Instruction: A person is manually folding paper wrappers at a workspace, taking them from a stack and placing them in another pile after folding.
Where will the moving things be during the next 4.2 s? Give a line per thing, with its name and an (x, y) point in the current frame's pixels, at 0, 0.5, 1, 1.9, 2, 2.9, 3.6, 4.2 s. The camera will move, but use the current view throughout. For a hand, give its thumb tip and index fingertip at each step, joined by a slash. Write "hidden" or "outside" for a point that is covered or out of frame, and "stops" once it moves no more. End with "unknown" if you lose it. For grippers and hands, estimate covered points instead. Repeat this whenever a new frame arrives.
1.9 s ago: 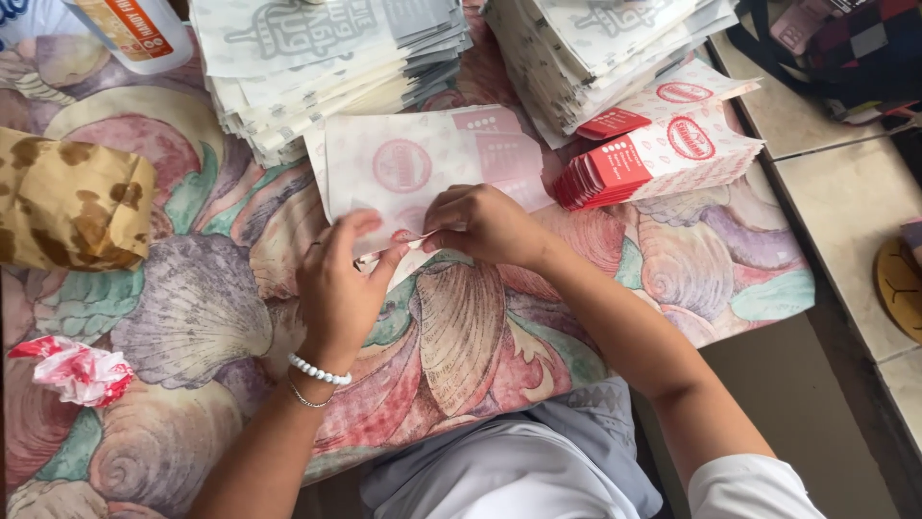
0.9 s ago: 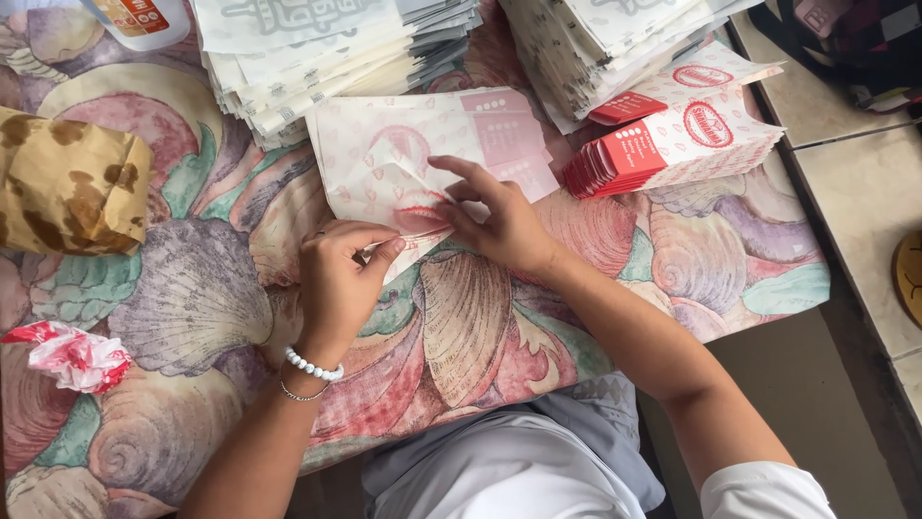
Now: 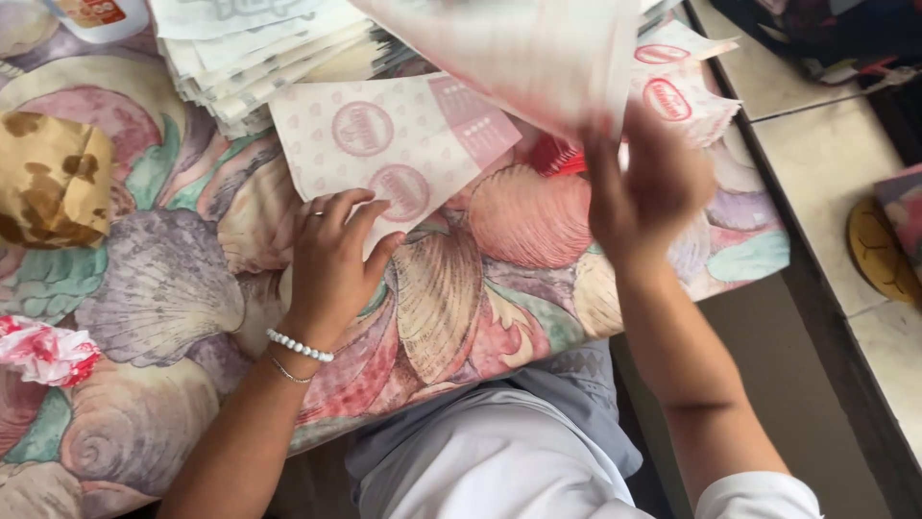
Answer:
red and white printed paper wrapper: (526, 50) (540, 264) (576, 241) (590, 248) (591, 246) (601, 250) (576, 332) (554, 325)
left hand: (402, 242)/(392, 210) (487, 256)/(468, 262) (510, 246)/(495, 233) (525, 253)/(510, 220) (523, 248)/(513, 220) (516, 256)/(513, 238) (517, 275)/(499, 226) (488, 238)/(496, 235)
right hand: (586, 131)/(611, 101) (562, 340)/(603, 306) (645, 269)/(707, 222) (659, 277)/(740, 240) (657, 275)/(740, 240) (676, 243)/(720, 212) (575, 256)/(572, 251) (550, 250)/(545, 249)

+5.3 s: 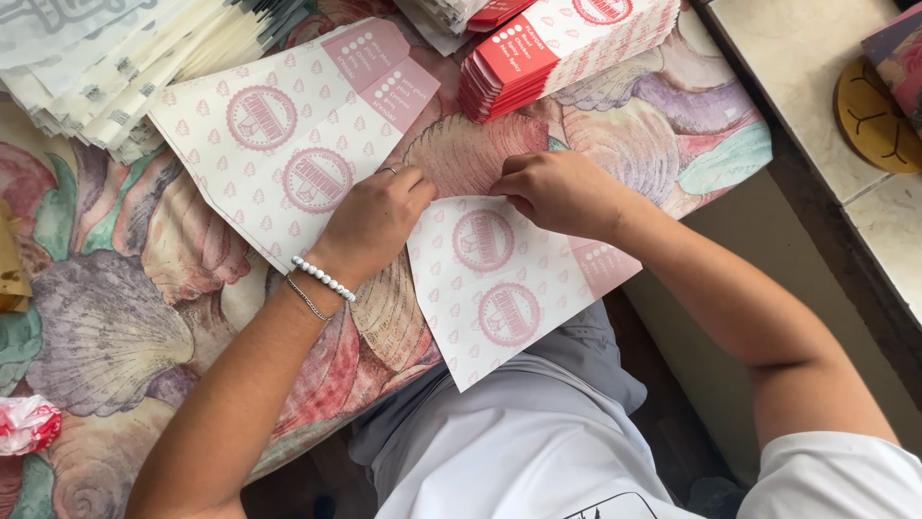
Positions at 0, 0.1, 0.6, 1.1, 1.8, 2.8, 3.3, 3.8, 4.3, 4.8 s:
left hand: (422, 190)/(422, 199) (419, 192)/(419, 203) (424, 200)/(426, 214) (423, 207)/(426, 216) (444, 239)/(455, 202) (446, 242)/(479, 209) (460, 238)/(485, 207) (487, 236)/(531, 196) (494, 242)/(523, 199) (498, 236)/(540, 202)
right hand: (514, 197)/(505, 196) (521, 198)/(508, 198) (512, 201)/(491, 204) (513, 206)/(471, 209) (580, 188)/(544, 194) (582, 208)/(527, 203) (590, 202)/(567, 202) (593, 204)/(572, 202) (614, 216)/(584, 195) (601, 230)/(559, 202)

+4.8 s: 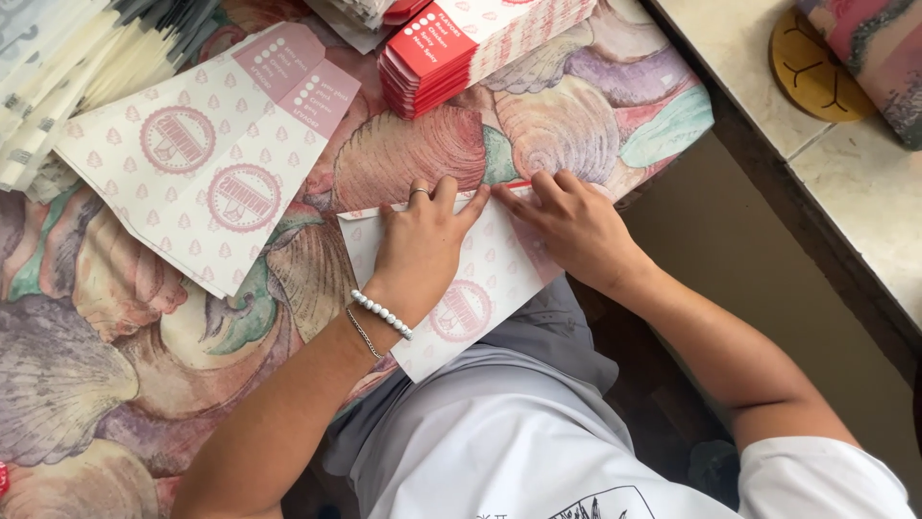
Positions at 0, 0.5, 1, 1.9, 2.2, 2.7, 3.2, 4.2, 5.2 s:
red and white printed paper wrapper: (461, 267) (467, 262) (467, 263) (461, 257) (476, 239) (484, 149) (516, 202) (491, 191) (505, 205)
left hand: (444, 229)/(483, 190) (446, 230)/(482, 186) (453, 218)/(474, 192) (448, 198)/(461, 174) (463, 205)/(472, 188) (431, 187)/(436, 180) (332, 234)/(363, 152) (380, 205)/(384, 198) (417, 260)/(422, 253)
right hand: (546, 212)/(500, 188) (564, 205)/(520, 167) (559, 196)/(519, 176) (602, 186)/(572, 155) (615, 181)/(631, 133) (549, 223)/(567, 134) (563, 150)/(557, 128) (480, 153)/(453, 101) (463, 296)/(430, 277)

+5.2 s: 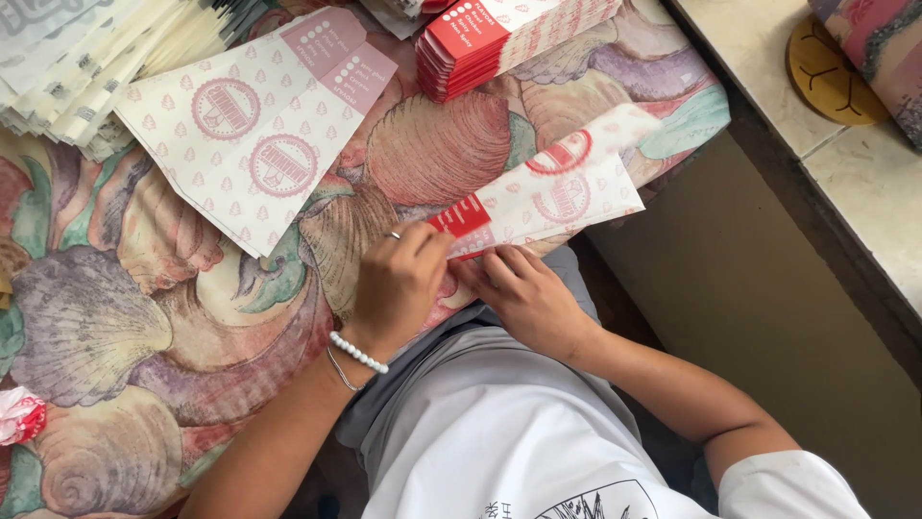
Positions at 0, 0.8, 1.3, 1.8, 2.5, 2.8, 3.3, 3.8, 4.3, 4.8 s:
left hand: (446, 244)/(451, 238) (459, 264)/(463, 257) (452, 261)/(464, 245) (449, 261)/(462, 244) (448, 263)/(457, 244) (450, 264)/(458, 245) (457, 275)/(463, 240) (456, 283)/(461, 239) (456, 269)/(459, 239) (456, 268)/(456, 254)
right hand: (489, 282)/(458, 260) (498, 254)/(491, 248) (521, 246)/(511, 241) (526, 247)/(517, 241) (525, 246)/(521, 242) (527, 246)/(524, 242) (547, 240)/(543, 236) (566, 213)/(561, 209) (574, 210)/(568, 205) (467, 211)/(466, 210)

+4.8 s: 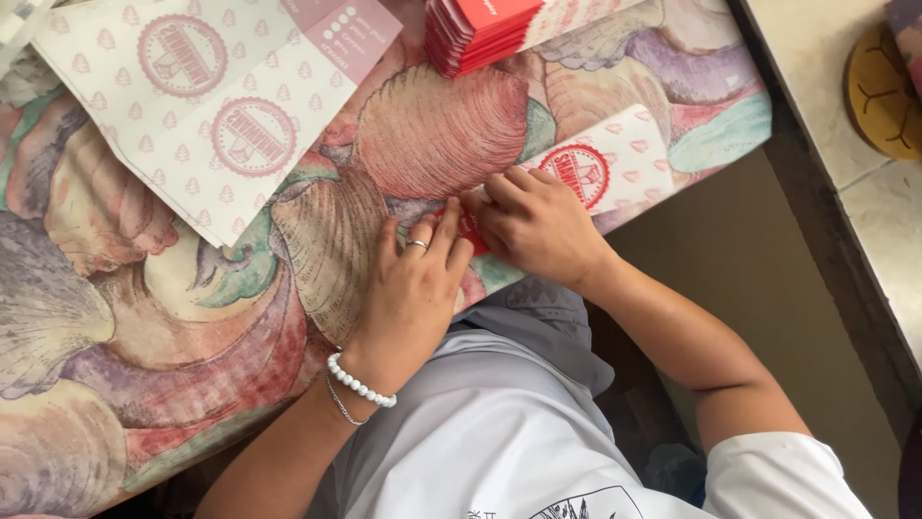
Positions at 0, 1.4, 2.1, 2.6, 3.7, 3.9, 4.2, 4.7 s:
red and white printed paper wrapper: (559, 179) (546, 187) (534, 191) (527, 191) (529, 191) (526, 191) (523, 192) (531, 187)
left hand: (455, 265)/(457, 249) (474, 258)/(502, 236) (470, 281)/(494, 232) (471, 262)/(514, 230) (462, 262)/(485, 243) (470, 260)/(503, 237) stops
right hand: (477, 204)/(475, 200) (621, 208)/(600, 206) (600, 206)/(564, 168) (634, 125)/(595, 115) (612, 227)/(582, 200) (588, 234)/(564, 213) (625, 214)/(606, 214) (529, 195)/(488, 172)

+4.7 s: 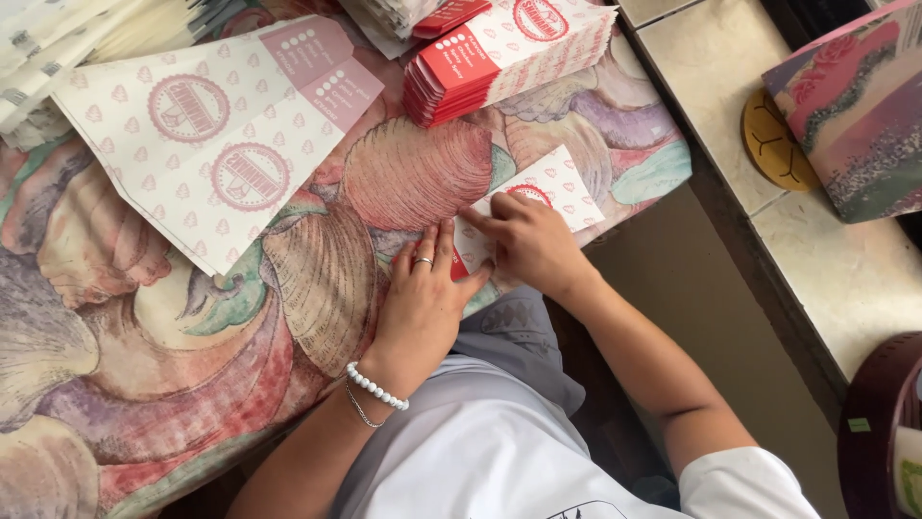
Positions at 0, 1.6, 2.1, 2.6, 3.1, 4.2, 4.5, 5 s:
red and white printed paper wrapper: (507, 216) hidden outside stops
red and white printed paper wrapper: (223, 134) (223, 134) (223, 134) (219, 104) (232, 105) stops
left hand: (459, 294)/(487, 265) (290, 216)/(273, 176) (274, 185)/(272, 173) (228, 186)/(208, 170) (212, 180)/(166, 158) (214, 169)/(206, 169) (224, 168)/(199, 169) (250, 189)/(205, 187)

